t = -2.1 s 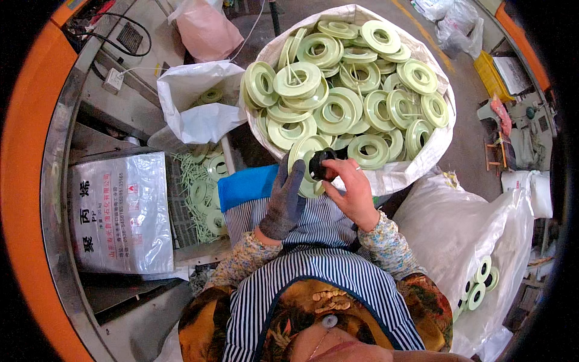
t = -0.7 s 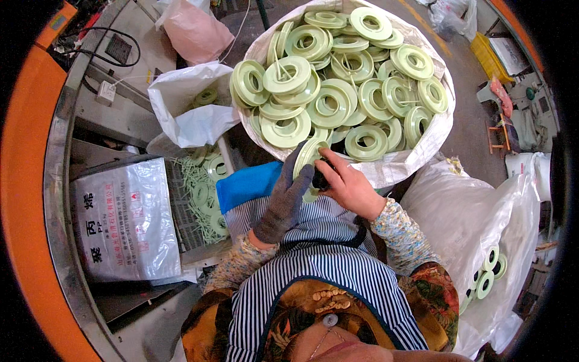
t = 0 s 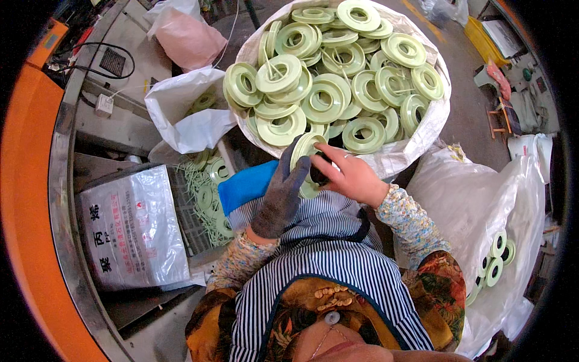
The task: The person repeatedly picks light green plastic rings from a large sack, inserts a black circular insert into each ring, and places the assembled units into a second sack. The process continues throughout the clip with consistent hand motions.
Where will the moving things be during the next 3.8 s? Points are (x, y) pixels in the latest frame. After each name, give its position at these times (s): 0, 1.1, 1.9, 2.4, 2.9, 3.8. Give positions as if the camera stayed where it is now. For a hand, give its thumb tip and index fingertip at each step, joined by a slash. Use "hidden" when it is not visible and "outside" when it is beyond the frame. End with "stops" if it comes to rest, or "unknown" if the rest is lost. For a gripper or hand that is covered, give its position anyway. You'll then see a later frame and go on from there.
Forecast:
light green plastic ring: (308, 163) (331, 165) hidden hidden hidden hidden
light green plastic ring: hidden hidden (289, 173) (309, 153) (303, 156) (312, 155)
black circular insert: hidden hidden hidden (315, 150) (317, 160) (326, 162)
left hand: (305, 172)/(311, 152) (318, 176)/(317, 159) (279, 181)/(276, 167) (302, 167)/(301, 150) (294, 169)/(294, 151) (303, 167)/(312, 149)
right hand: (325, 182)/(315, 153) (335, 191)/(333, 164) (325, 147)/(323, 145) (311, 171)/(318, 156) (316, 183)/(311, 150) (321, 185)/(330, 140)

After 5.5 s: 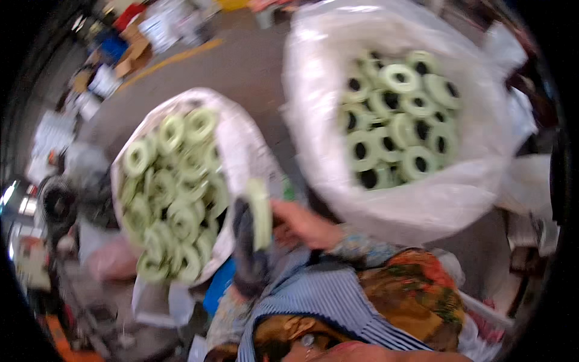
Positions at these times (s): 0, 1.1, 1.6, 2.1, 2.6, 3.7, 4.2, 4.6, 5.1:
light green plastic ring: (259, 214) (241, 227) (246, 233) (240, 239) (386, 147) hidden hidden hidden hidden
black circular insert: hidden (252, 230) (257, 230) (254, 235) (412, 150) hidden hidden hidden hidden
left hand: (260, 246)/(250, 213) (254, 244)/(236, 224) (262, 251)/(237, 226) (260, 261)/(236, 231) (258, 223)/(244, 203) (243, 235)/(239, 226) stops
right hand: (268, 199)/(264, 226) (261, 243)/(246, 208) (262, 248)/(250, 208) (252, 236)/(249, 217) (390, 175)/(391, 120) (393, 95)/(391, 86) (420, 88)/(414, 77) (449, 96)/(446, 91) (421, 137)/(412, 136)

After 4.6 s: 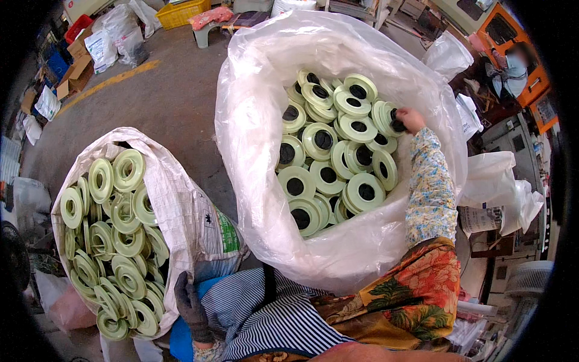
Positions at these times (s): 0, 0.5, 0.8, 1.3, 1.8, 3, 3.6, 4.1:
black circular insert: hidden hidden hidden hidden (368, 140) (169, 335) (167, 330) (171, 318)
right hand: (400, 115)/(396, 110) (370, 162)/(360, 162) (364, 129)/(362, 118) (335, 138)/(329, 129) (364, 139)/(350, 124) (170, 328)/(148, 331) (186, 332)/(148, 327) (187, 331)/(153, 303)

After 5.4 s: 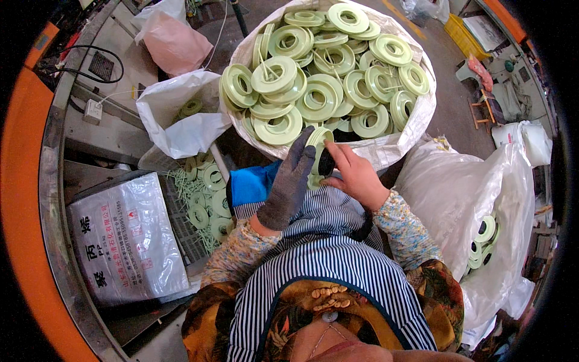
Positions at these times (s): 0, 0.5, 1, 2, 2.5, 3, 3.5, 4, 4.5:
light green plastic ring: (318, 157) (367, 152) (513, 281) hidden hidden hidden hidden hidden hidden
black circular insert: (327, 162) (366, 150) (512, 281) hidden hidden hidden hidden hidden hidden
light green plastic ring: (316, 100) (316, 100) (316, 100) (310, 144) (300, 154) (310, 157) (314, 157) (315, 159) (534, 219)
black circular insert: hidden hidden hidden (343, 132) (317, 156) (326, 161) (327, 159) (327, 160) (534, 225)
left hand: (314, 161)/(316, 140) (301, 174)/(298, 160) (324, 155)/(322, 141) (305, 145)/(303, 117) (286, 162)/(302, 134) (321, 174)/(311, 141) (328, 175)/(315, 141) (323, 173)/(313, 140) (290, 151)/(279, 125)
right hand: (327, 178)/(327, 143) (396, 153)/(376, 144) (344, 144)/(342, 141) (344, 144)/(353, 139) (316, 177)/(324, 157) (330, 182)/(317, 151) (326, 185)/(331, 134) (330, 185)/(338, 134) (385, 135)/(367, 122)

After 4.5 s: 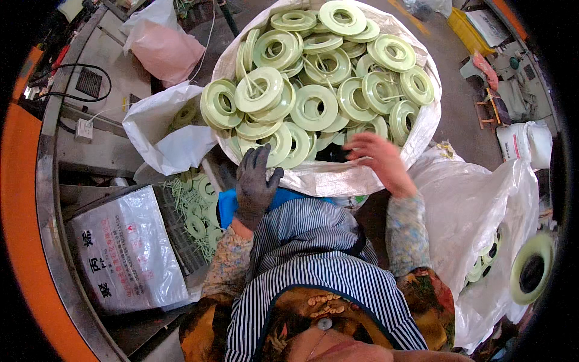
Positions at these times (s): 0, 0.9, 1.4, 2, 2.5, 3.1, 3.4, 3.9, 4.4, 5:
light green plastic ring: (267, 144) (273, 171) (282, 184) (272, 184) (269, 180) (276, 177) (301, 178) (301, 186) stops
black circular insert: hidden hidden hidden hidden hidden hidden (314, 175) (318, 185) (316, 193) (314, 192)
left hand: (279, 171)/(266, 145) (270, 178)/(262, 161) (285, 195)/(269, 177) (280, 196)/(262, 175) (273, 190)/(257, 172) (282, 186)/(267, 170) (307, 187)/(298, 162) (305, 197)/(305, 173) (301, 195)/(298, 165) (298, 195)/(299, 175)
right hand: (382, 157)/(362, 140) (336, 143)/(335, 140) (336, 159)/(338, 158) (346, 162)/(349, 161) (343, 152)/(343, 148) (346, 146)/(344, 140) (324, 165)/(315, 152) (318, 208)/(318, 161) (318, 213)/(315, 169) (335, 197)/(321, 173)

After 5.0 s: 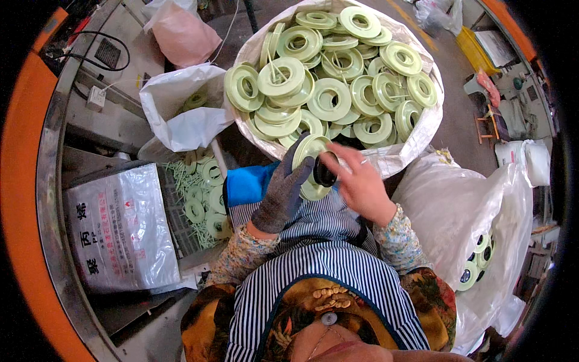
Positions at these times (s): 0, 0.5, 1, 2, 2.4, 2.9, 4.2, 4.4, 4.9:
light green plastic ring: (313, 167) (329, 163) (505, 292) hidden hidden hidden hidden hidden hidden
black circular insert: (326, 169) (337, 170) hidden hidden hidden hidden hidden hidden hidden
light green plastic ring: (302, 129) (302, 129) (301, 131) (318, 145) (319, 151) (319, 153) (490, 278) hidden hidden
black circular insert: hidden hidden hidden (327, 147) (331, 154) (332, 160) hidden hidden hidden
light green plastic ring: (329, 100) (329, 100) (329, 100) (329, 100) (329, 100) (329, 100) (316, 118) (328, 120) (293, 148)
left hand: (310, 173)/(313, 153) (328, 164)/(331, 142) (314, 150)/(314, 128) (315, 166)/(310, 140) (312, 173)/(319, 149) (309, 173)/(322, 151) (322, 141)/(323, 116) (337, 140)/(332, 113) (292, 159)/(292, 144)
right hand: (345, 176)/(335, 151) (341, 185)/(345, 146) (346, 154)/(343, 148) (330, 166)/(321, 139) (333, 175)/(331, 133) (335, 179)/(331, 138) (338, 158)/(338, 157) (340, 160)/(339, 161) (341, 151)/(341, 151)

